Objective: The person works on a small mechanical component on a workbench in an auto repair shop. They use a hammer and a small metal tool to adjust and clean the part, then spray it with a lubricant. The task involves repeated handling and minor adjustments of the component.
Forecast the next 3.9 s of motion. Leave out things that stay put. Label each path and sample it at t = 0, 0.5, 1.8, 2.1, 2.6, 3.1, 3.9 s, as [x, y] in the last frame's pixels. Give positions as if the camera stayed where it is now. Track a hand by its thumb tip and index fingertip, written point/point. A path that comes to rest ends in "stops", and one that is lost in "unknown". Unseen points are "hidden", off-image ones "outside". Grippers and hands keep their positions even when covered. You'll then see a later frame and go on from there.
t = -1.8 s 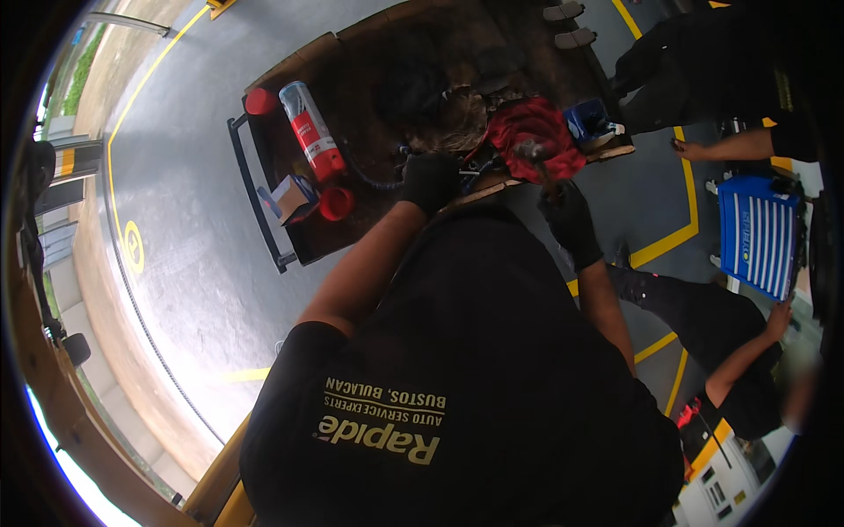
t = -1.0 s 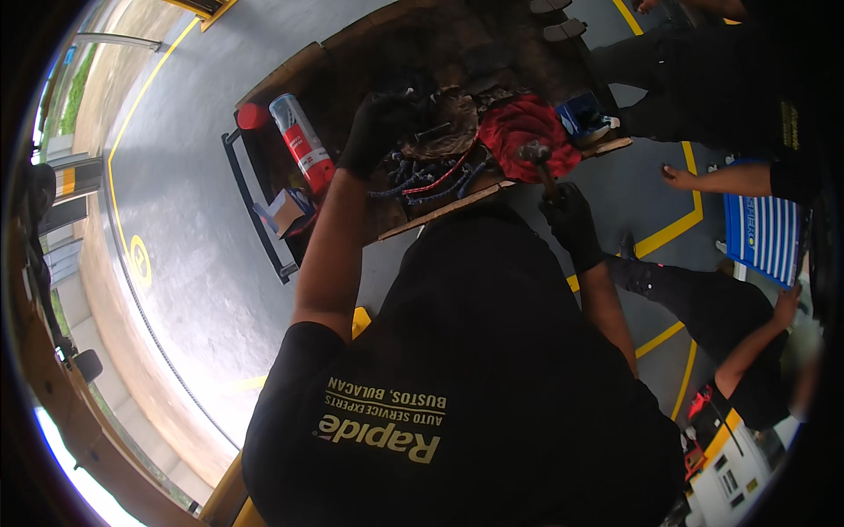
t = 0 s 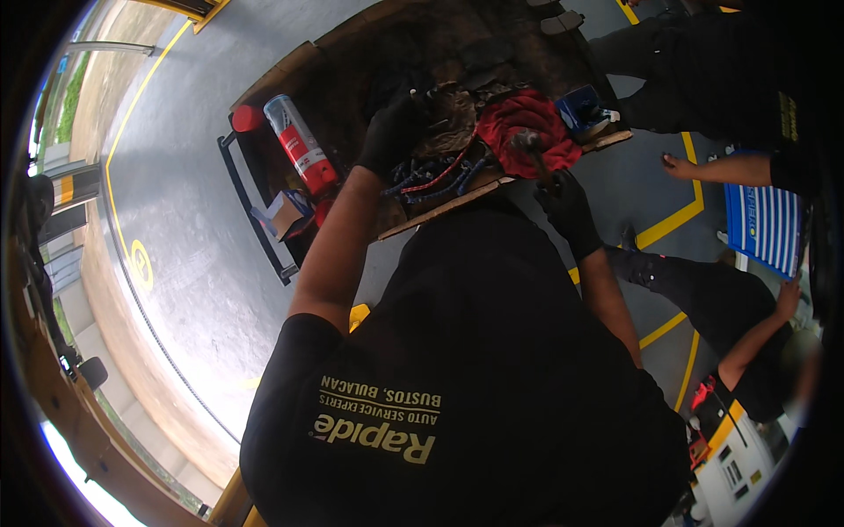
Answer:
wooden-handled hammer: [541, 170] [533, 164] [523, 147] [517, 155] [508, 139] [484, 131] [469, 139]
thin metal rod tool: [413, 94] [418, 98] [390, 98] [407, 99] [412, 99] [424, 107] [429, 128]
left hand: [427, 117]/[424, 109] [429, 115]/[431, 106] [417, 125]/[415, 116] [425, 118]/[420, 111] [431, 119]/[433, 110] [434, 124]/[438, 111] [434, 133]/[436, 125]
right hand: [538, 191]/[547, 185] [533, 189]/[536, 179] [525, 175]/[527, 160] [522, 177]/[517, 160] [517, 163]/[507, 144] [488, 154]/[490, 138] [479, 158]/[486, 141]

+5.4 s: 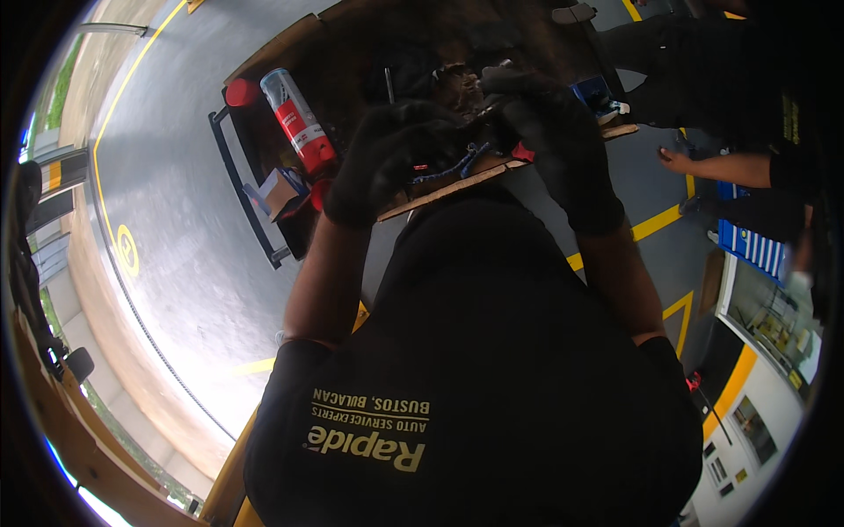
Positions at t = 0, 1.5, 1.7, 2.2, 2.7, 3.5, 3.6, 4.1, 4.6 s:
caliper slide pin: [475, 119] [507, 120] [512, 139] [504, 156] hidden hidden hidden [524, 146] [491, 122]
left hand: [432, 145]/[454, 130] [469, 170]/[469, 130] [483, 179]/[477, 132] [481, 203]/[473, 150] [479, 197]/[480, 158] [490, 202]/[502, 168] [488, 198]/[494, 168] [487, 189]/[460, 155] [487, 182]/[444, 142]
right hand: [506, 112]/[490, 85] [535, 122]/[543, 61] [576, 118]/[576, 46] [507, 176]/[499, 123] [509, 147]/[513, 107] [529, 154]/[526, 119] [528, 155]/[525, 122] [504, 189]/[491, 156] [494, 182]/[480, 142]

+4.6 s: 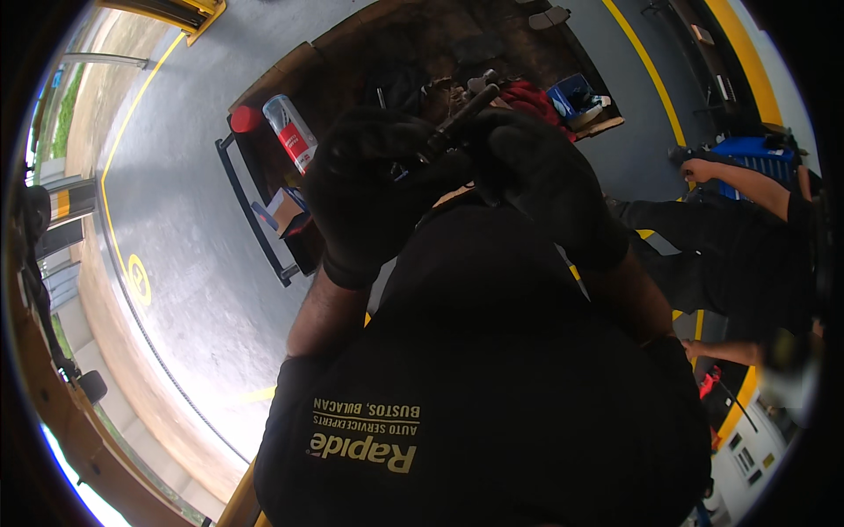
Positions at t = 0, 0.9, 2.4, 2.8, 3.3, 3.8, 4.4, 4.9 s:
caliper slide pin: [462, 119] [495, 119] [463, 130] [424, 126] [422, 133] [421, 130] [432, 103] [444, 104]
left hand: [462, 170]/[418, 138] [453, 159]/[446, 145] [434, 172]/[416, 157] [401, 170]/[373, 146] [406, 176]/[367, 152] [364, 154]/[337, 146] [378, 144]/[351, 132] [427, 165]/[382, 145]
right hand: [474, 174]/[457, 139] [491, 167]/[495, 163] [546, 115]/[557, 107] [611, 76]/[613, 62] [464, 84]/[477, 67] [449, 84]/[472, 60] [445, 124]/[461, 61] [456, 115]/[457, 51]

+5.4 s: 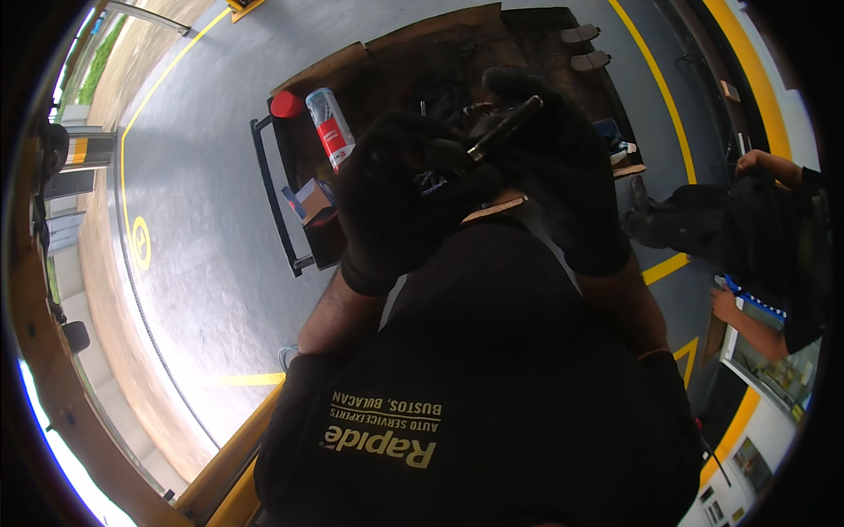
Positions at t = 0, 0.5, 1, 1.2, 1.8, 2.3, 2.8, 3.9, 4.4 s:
caliper slide pin: [505, 128] [503, 119] [458, 91] [466, 96] [475, 106] [483, 116] [504, 140] [490, 140] [495, 133]
left hand: [490, 182]/[456, 150] [474, 167]/[446, 151] [411, 134]/[413, 126] [410, 133]/[416, 128] [406, 142]/[422, 123] [389, 134]/[426, 126] [451, 152]/[455, 109] [469, 152]/[446, 106] [465, 145]/[450, 84]
right hand: [500, 154]/[497, 74] [503, 140]/[522, 66] [498, 127]/[506, 67] [505, 127]/[501, 93] [512, 118]/[529, 103] [526, 106]/[531, 70] [538, 140]/[533, 120] [528, 195]/[529, 170] [524, 183]/[548, 150]

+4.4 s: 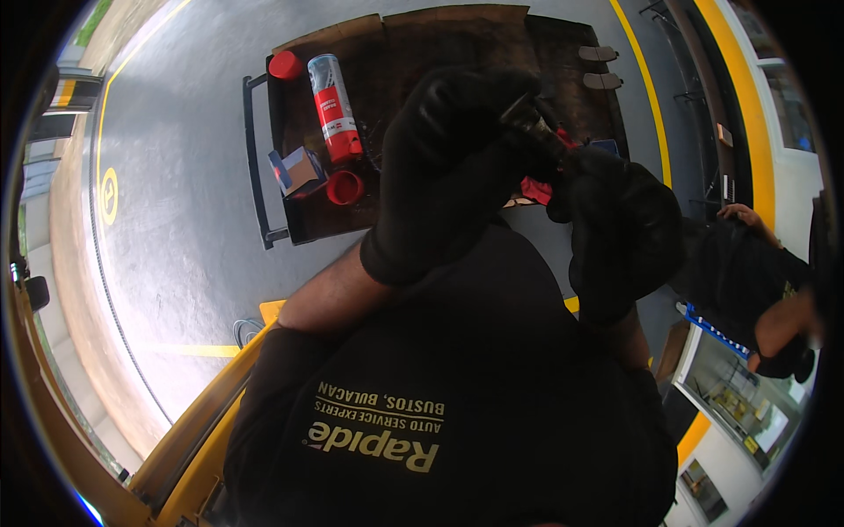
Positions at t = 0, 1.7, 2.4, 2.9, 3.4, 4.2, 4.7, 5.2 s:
caliper slide pin: [543, 136] [539, 121] [531, 117] [551, 100] [548, 104] [509, 100] [506, 111] hidden
thin metal rod tool: [454, 98] [454, 98] [454, 98] [454, 98] [454, 98] [454, 98] [467, 120] hidden
left hand: [512, 141]/[514, 74] [514, 139]/[518, 80] [497, 127]/[502, 112] [475, 111]/[481, 103] [455, 107]/[471, 77] [431, 108]/[431, 66] [429, 112]/[437, 93] [473, 124]/[485, 99]
right hand: [555, 190]/[591, 165] [554, 187]/[569, 165] [590, 157]/[567, 120] [614, 145]/[569, 103] [604, 137]/[572, 105] [527, 123]/[507, 104] [511, 126]/[498, 100] [566, 132]/[540, 132]

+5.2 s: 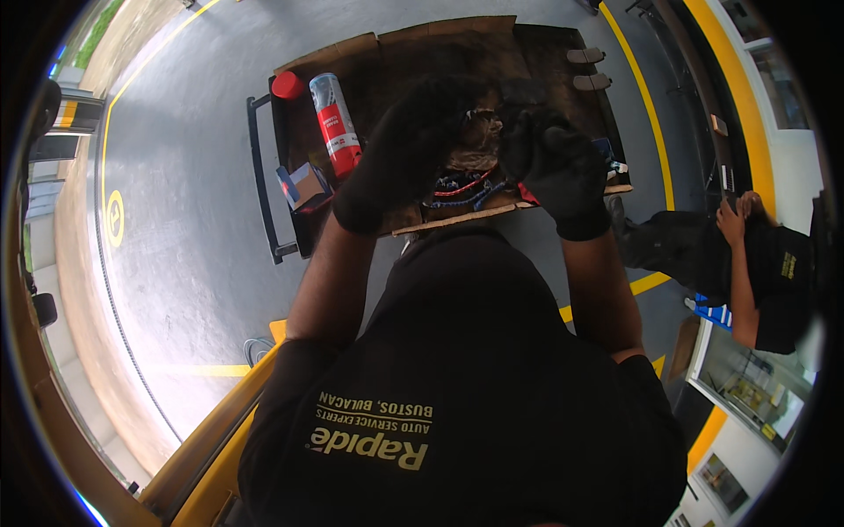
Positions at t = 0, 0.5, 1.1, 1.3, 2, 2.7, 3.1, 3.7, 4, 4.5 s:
caliper slide pin: hidden hidden [504, 70] [517, 58] [456, 110] [479, 128] [482, 138] [487, 158] hidden hidden
left hand: [466, 127]/[476, 104] [449, 113]/[460, 94] [444, 105]/[453, 68] [414, 107]/[424, 86] [417, 139]/[421, 99] [465, 156]/[462, 107] [471, 161]/[472, 117] [483, 182]/[479, 129] [482, 175]/[475, 124] [470, 164]/[476, 123]
right hand: [553, 129]/[529, 130] [553, 108]/[536, 85] [494, 84]/[486, 70] [507, 69]/[503, 57] [495, 123]/[483, 98] [494, 155]/[496, 114] [505, 140]/[510, 104] [512, 173]/[510, 125] [519, 172]/[507, 140] [507, 155]/[503, 124]

